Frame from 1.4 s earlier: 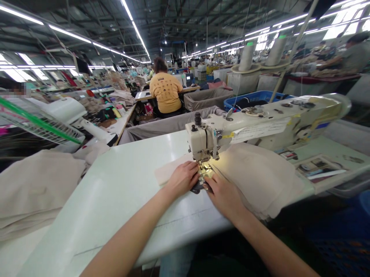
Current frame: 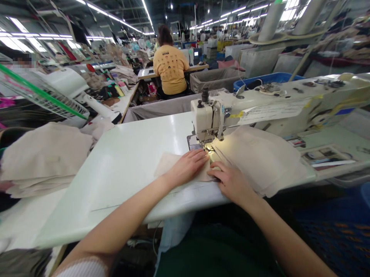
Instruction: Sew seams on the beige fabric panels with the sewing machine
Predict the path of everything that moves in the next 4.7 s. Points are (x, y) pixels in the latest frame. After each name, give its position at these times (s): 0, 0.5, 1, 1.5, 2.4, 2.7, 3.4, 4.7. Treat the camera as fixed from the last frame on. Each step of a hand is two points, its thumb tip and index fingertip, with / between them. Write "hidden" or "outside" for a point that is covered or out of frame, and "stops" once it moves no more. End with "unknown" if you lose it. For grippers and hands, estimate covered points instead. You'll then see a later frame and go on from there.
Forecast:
beige fabric panel: (184, 168) (191, 169) (192, 170) (192, 169) (192, 169) (192, 169) (192, 169) (178, 162)
left hand: (204, 167)/(211, 160) (185, 159)/(189, 149) (186, 160)/(187, 150) (188, 164)/(187, 150) (190, 177)/(186, 149) (190, 177)/(186, 149) (189, 181)/(187, 149) (205, 163)/(208, 155)
right hand: (221, 179)/(207, 176) (208, 164)/(207, 154) (203, 174)/(210, 177) (203, 177)/(212, 181) (204, 176)/(212, 178) (204, 176)/(213, 179) (206, 176)/(213, 173) (211, 171)/(206, 169)

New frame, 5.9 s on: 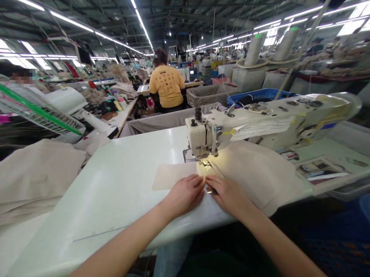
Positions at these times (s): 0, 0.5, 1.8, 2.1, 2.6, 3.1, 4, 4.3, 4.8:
beige fabric panel: (178, 174) (176, 159) (203, 201) (201, 191) (199, 181) (200, 180) (200, 179) (200, 179) (195, 181)
dark metal thread snips: (210, 190) hidden (211, 191) (214, 185) (220, 175) (216, 182) stops
left hand: (204, 191)/(206, 188) (200, 171)/(200, 172) (204, 190)/(204, 187) (202, 183)/(201, 181) (198, 177)/(202, 173) (198, 179)/(203, 174) (198, 179)/(202, 172) (198, 178)/(202, 172) (194, 183)/(198, 175)
right hand: (211, 189)/(203, 182) (204, 176)/(200, 174) (212, 190)/(204, 185) (209, 183)/(203, 180) (216, 175)/(212, 173) (218, 184)/(212, 180) stops

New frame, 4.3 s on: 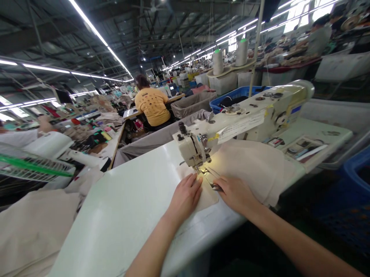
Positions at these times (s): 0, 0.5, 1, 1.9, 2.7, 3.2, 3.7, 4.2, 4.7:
beige fabric panel: (202, 189) (199, 192) (182, 178) (169, 145) stops
beige fabric panel: (252, 166) (252, 166) (253, 168) (249, 171) (200, 209) (195, 202) (193, 208) (195, 209) (196, 209)
dark metal thread snips: (216, 186) (218, 187) (237, 177) (264, 182) (239, 192) (225, 198) stops
left hand: (200, 188)/(203, 180) (198, 195)/(200, 185) (190, 195)/(191, 188) (231, 187)/(242, 174) (175, 221)/(181, 220) (169, 209)/(174, 220) (170, 222)/(175, 214) stops
right hand: (217, 187)/(215, 187) (219, 188)/(215, 187) (232, 176)/(229, 176) (249, 181)/(253, 188) (233, 266)/(212, 219) (214, 199)/(218, 199) (212, 199)/(211, 199) stops

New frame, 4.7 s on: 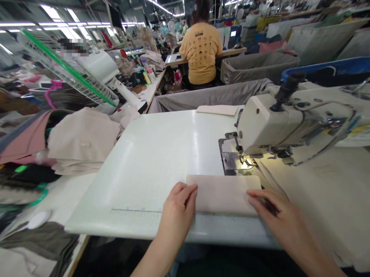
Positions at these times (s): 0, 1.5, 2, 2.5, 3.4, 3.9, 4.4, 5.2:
beige fabric panel: (224, 194) (221, 192) (219, 191) (220, 191) (231, 162) (230, 161) (231, 152) (230, 145)
dark metal thread snips: (268, 205) (268, 200) (266, 199) (259, 198) (251, 193) (248, 192) (249, 189) (248, 178)
left hand: (194, 191)/(199, 188) (198, 187)/(199, 187) (196, 187)/(198, 184) (197, 186)/(197, 183) (234, 153)/(235, 144) (235, 153)/(234, 146) (237, 164)/(235, 165) (240, 167)/(241, 169)
right hand: (251, 198)/(247, 196) (255, 193)/(250, 197) (254, 193)/(249, 195) (256, 193)/(249, 193) (245, 189)/(245, 185) (245, 189)/(245, 187) (245, 187)/(243, 184) (247, 178)/(241, 172)

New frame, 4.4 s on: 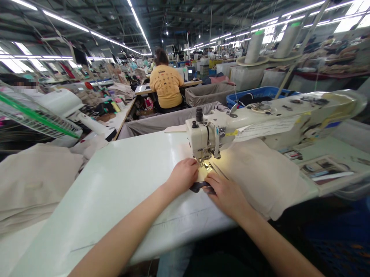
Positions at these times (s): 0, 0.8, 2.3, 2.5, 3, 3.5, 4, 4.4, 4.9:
beige fabric panel: (193, 162) (190, 156) (176, 185) (176, 186) (177, 185) (177, 184) (176, 179) (176, 169) (175, 163)
dark metal thread snips: (209, 189) (207, 180) (211, 186) (209, 187) stops
left hand: (198, 170)/(198, 172) (199, 172)/(202, 174) (197, 178)/(201, 178) (198, 180)/(204, 176) (200, 180)/(203, 175) (200, 180)/(203, 178) (206, 190)/(206, 189) (203, 177)/(203, 178) (200, 171)/(202, 169)
right hand: (206, 188)/(205, 186) (206, 180)/(202, 177) (210, 185)/(203, 181) (208, 186)/(203, 184) (209, 185)/(204, 182) (208, 184)/(203, 181) (209, 187)/(204, 183) (206, 177)/(202, 175) (207, 186)/(202, 181)

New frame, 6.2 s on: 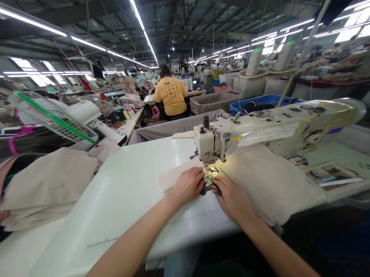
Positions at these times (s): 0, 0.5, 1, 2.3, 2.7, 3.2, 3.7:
beige fabric panel: (180, 172) (183, 199) (196, 189) (195, 191) (194, 191) (184, 187) (184, 183)
dark metal thread snips: (216, 189) (225, 188) (226, 197) (220, 191) (222, 196) (222, 201) (219, 192)
left hand: (204, 181)/(208, 177) (186, 176)/(188, 177) (176, 180)/(175, 180) (183, 190)/(174, 184) (183, 190)/(173, 184) (212, 188)/(213, 180) (210, 181)/(210, 175)
right hand: (216, 188)/(211, 183) (225, 189)/(216, 182) (225, 197)/(216, 192) (215, 196)/(212, 174) (219, 200)/(213, 190) (223, 201)/(214, 199) (221, 192)/(214, 192)

